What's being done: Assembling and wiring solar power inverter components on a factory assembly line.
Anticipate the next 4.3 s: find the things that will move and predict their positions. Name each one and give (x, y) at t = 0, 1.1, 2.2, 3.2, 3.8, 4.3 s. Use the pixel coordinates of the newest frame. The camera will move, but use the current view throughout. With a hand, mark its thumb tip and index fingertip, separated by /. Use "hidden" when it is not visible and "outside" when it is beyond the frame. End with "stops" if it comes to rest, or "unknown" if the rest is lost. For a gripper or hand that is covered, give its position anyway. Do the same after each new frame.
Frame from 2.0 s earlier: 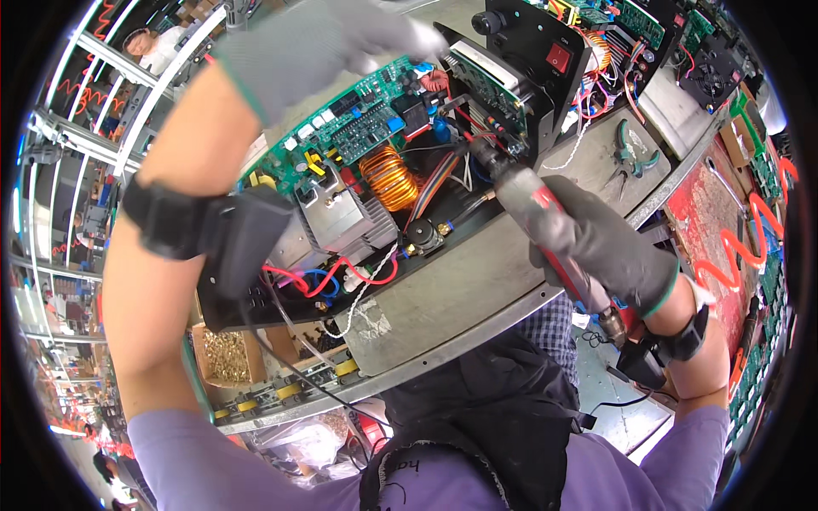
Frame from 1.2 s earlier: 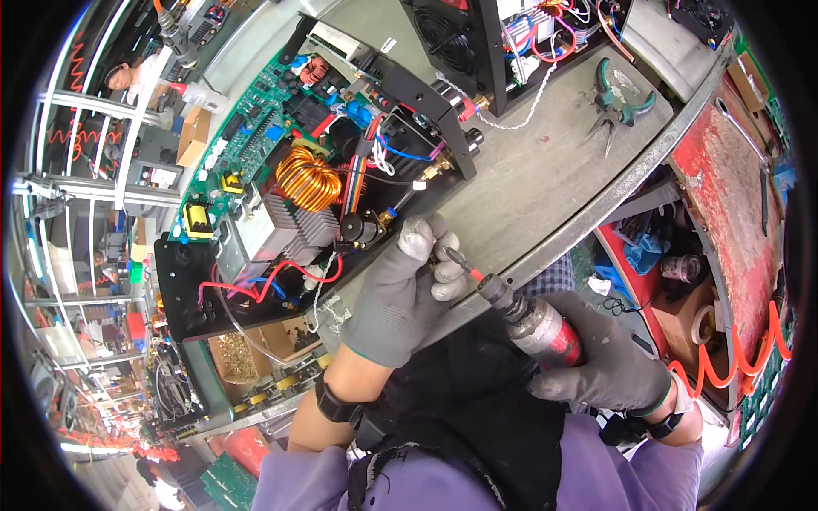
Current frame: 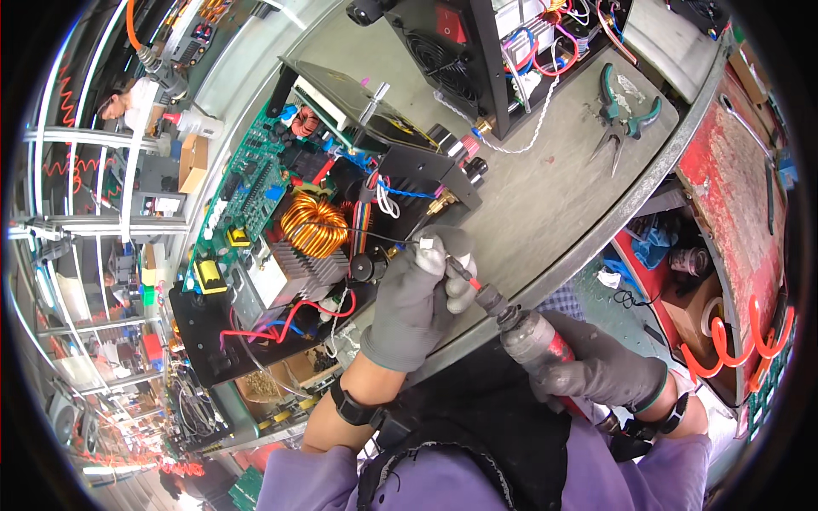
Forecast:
red and silver pneumatic screwdriver: (537, 342) (471, 253) (494, 265) (495, 255) stops
open black inverter chassis with circuit board: (313, 224) (308, 226) (321, 223) (362, 241) stops
left hand: (423, 247)/(450, 242) (319, 144)/(331, 152) (321, 171)/(333, 175) (386, 162)/(398, 162) (322, 201)/(336, 201) (323, 207)/(337, 207)
right hand: (534, 383)/(508, 344) (440, 265)/(464, 271) (447, 289)/(498, 239) (464, 302)/(499, 242) (458, 305)/(491, 244) (470, 308)/(498, 248)

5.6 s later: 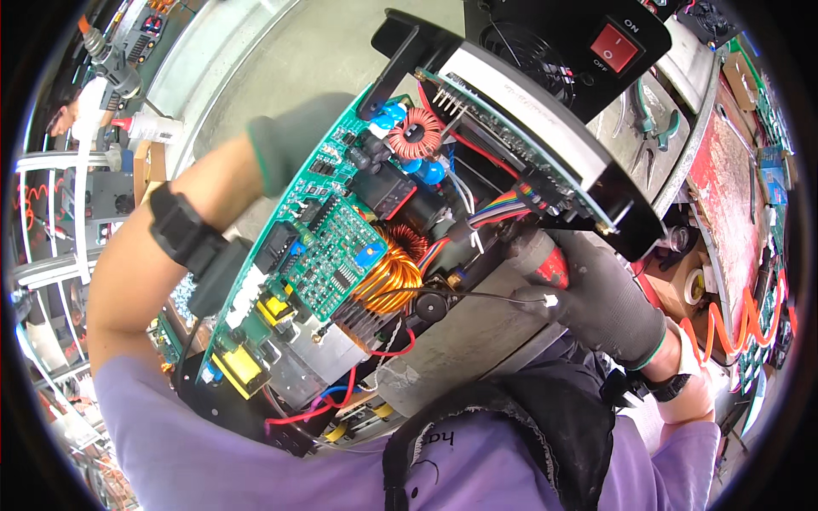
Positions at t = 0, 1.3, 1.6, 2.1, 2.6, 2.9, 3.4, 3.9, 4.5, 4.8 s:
red and silver pneumatic screwdriver: (541, 261) (613, 309) (598, 308) (611, 318) (619, 265) (587, 202) (573, 169) (581, 144) (582, 144) (661, 179)
open black inverter chassis with circuit board: (383, 255) (246, 416) stops
open black inverter chassis with circuit board: (575, 45) (575, 45) (575, 45) (575, 45) (575, 45) (575, 45) (400, 157) (398, 155) (396, 160) (391, 164)
left hand: (365, 151)/(380, 143) (533, 311)/(527, 295) (510, 326)/(517, 311) (539, 246)/(546, 244) (518, 372)/(520, 329) outside outside outside outside outside
right hand: (517, 301)/(539, 252) (596, 359)/(603, 287) (587, 360)/(588, 292) (600, 370)/(597, 294) (617, 324)/(595, 250) (594, 241)/(559, 203) (576, 197)/(546, 176) (570, 164)/(562, 167) (570, 190)/(570, 157) (666, 270)/(614, 170)

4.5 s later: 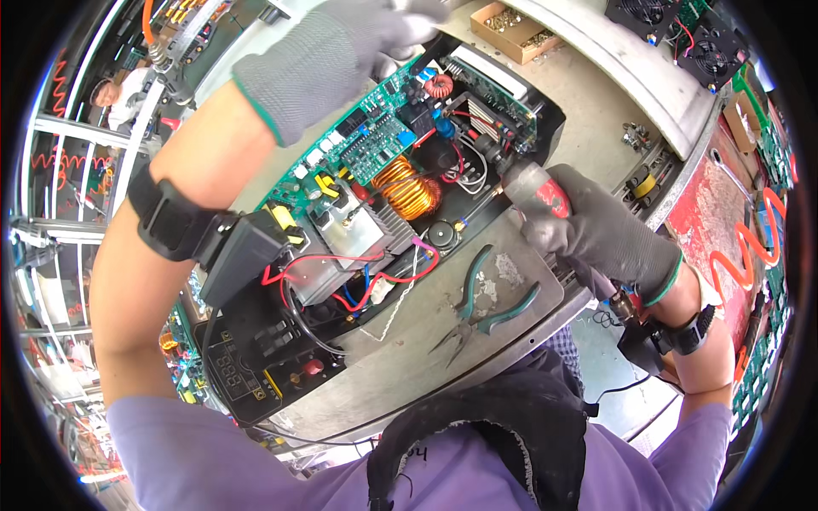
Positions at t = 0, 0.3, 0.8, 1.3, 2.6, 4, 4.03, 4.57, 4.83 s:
red and silver pneumatic screwdriver: (537, 193) (577, 223) (584, 237) (578, 266) (530, 216) (525, 197) (525, 196) (585, 221) (690, 205)
left hand: (416, 31)/(432, 12) (384, 16)/(406, 34) (441, 29)/(437, 77) outside/(360, 19) unknown
right hand: (514, 231)/(534, 204) (551, 289)/(547, 214) (556, 314)/(542, 215) (557, 316)/(557, 259) (504, 243)/(528, 210) (500, 220)/(530, 195) (500, 219)/(529, 194) (568, 245)/(589, 197) (682, 214)/(698, 196)

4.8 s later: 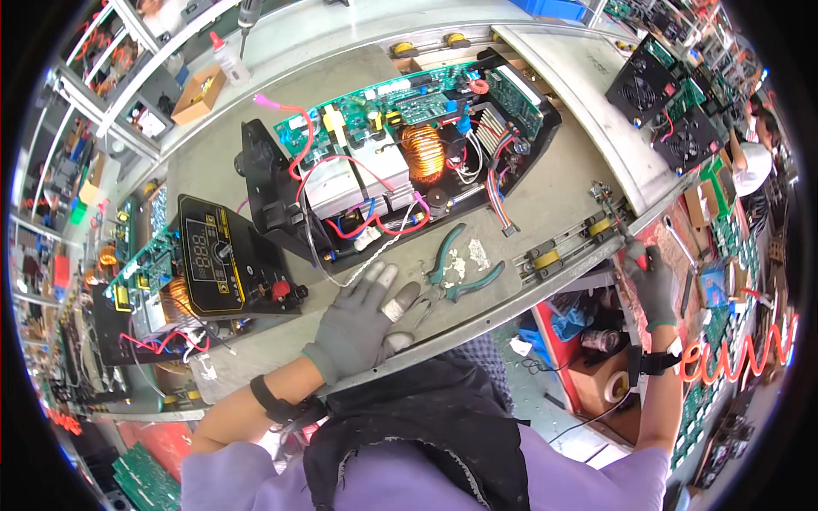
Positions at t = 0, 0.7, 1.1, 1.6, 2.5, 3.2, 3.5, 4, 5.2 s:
red and silver pneumatic screwdriver: (635, 253) hidden hidden hidden (624, 298) stops
open black inverter chassis with circuit board: (185, 294) (185, 294) (185, 294) (212, 289) (235, 282) (220, 289) (222, 286) (230, 281) (151, 323)
open black inverter chassis with circuit board: (403, 164) (423, 145) (461, 122) (494, 109) (411, 153) stops
silver combination wrench: (679, 240) hidden hidden hidden (655, 253) (541, 306) (394, 349) (262, 344) (259, 398)
left hand: (410, 340)/(412, 286) (436, 327)/(442, 277) (332, 330)/(324, 307) (330, 290)/(324, 280) (328, 299)/(315, 287) (301, 312)/(302, 296) (306, 300)/(301, 273) (311, 300)/(311, 267) (217, 265)/(180, 229)
right hand: (627, 262)/(644, 252) (504, 184)/(499, 170) (535, 163)/(531, 155) (541, 158)/(541, 152) (665, 266)/(667, 261) (676, 240)/(676, 225) (425, 391)/(448, 381) (312, 354)/(288, 350) (309, 448)/(301, 432)

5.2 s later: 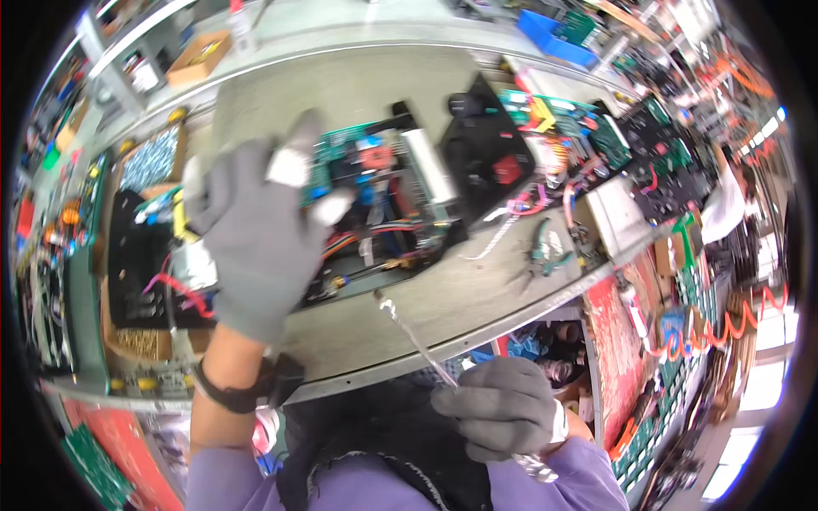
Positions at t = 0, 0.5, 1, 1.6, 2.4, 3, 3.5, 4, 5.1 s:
open black inverter chassis with circuit board: (543, 153) (543, 153) (488, 158) (483, 158) (476, 163) (467, 150) (454, 146) (458, 160) (458, 160)
silver combination wrench: (447, 377) (589, 228) (564, 240) (564, 246) (554, 221) (566, 238) (561, 241) (630, 277) hidden
left hand: (340, 191)/(311, 118) (441, 220)/(403, 107) (424, 155)/(421, 92) (408, 154)/(408, 97) (404, 149)/(419, 84) (485, 124)/(478, 87) (489, 119)/(501, 75) (484, 336)/(500, 287) (215, 185)/(178, 125)
right hand: (450, 440)/(460, 418) (605, 229)/(590, 223) (571, 244)/(563, 240) (577, 266)/(564, 251) (543, 220)/(542, 209) (562, 249)/(556, 231) (581, 261)/(569, 245) (643, 282)/(647, 270) (626, 135)/(600, 113)

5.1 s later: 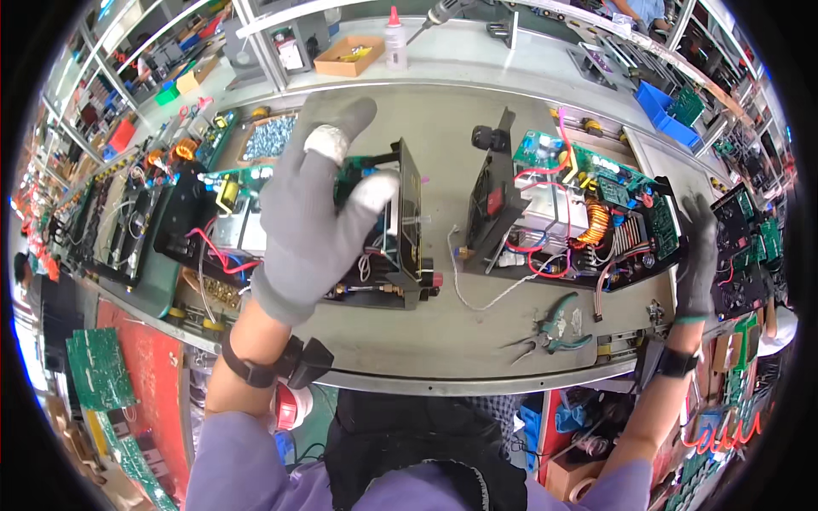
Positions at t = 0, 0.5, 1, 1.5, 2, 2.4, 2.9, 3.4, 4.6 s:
open black inverter chassis with circuit board: (313, 236) (333, 231) (327, 235) (314, 235) (375, 237) (452, 239) (460, 252) (465, 262) (445, 255)
open black inverter chassis with circuit board: (575, 217) (586, 213) (584, 188) (521, 132) (521, 132) (521, 132) (521, 132) (621, 166) (615, 160)
green-handled needle-nose pliers: (552, 335) (552, 335) (552, 335) (552, 335) (568, 340) (581, 325) (601, 310) (607, 310) (595, 323)
left hand: (384, 180)/(359, 120) (393, 178)/(367, 152) (383, 182)/(357, 159) (364, 180)/(355, 158) (428, 164)/(432, 139) (486, 253)/(483, 211) (537, 310)/(533, 291) (538, 305)/(537, 298) (525, 330)/(521, 307)
right hand: (710, 221)/(692, 196) (671, 175)/(641, 182) (681, 162)/(651, 174) (630, 119)/(622, 123) (546, 343)/(568, 298) (576, 314)/(590, 292) (578, 313)/(581, 296) (639, 221)/(640, 216) (599, 332)/(603, 323)

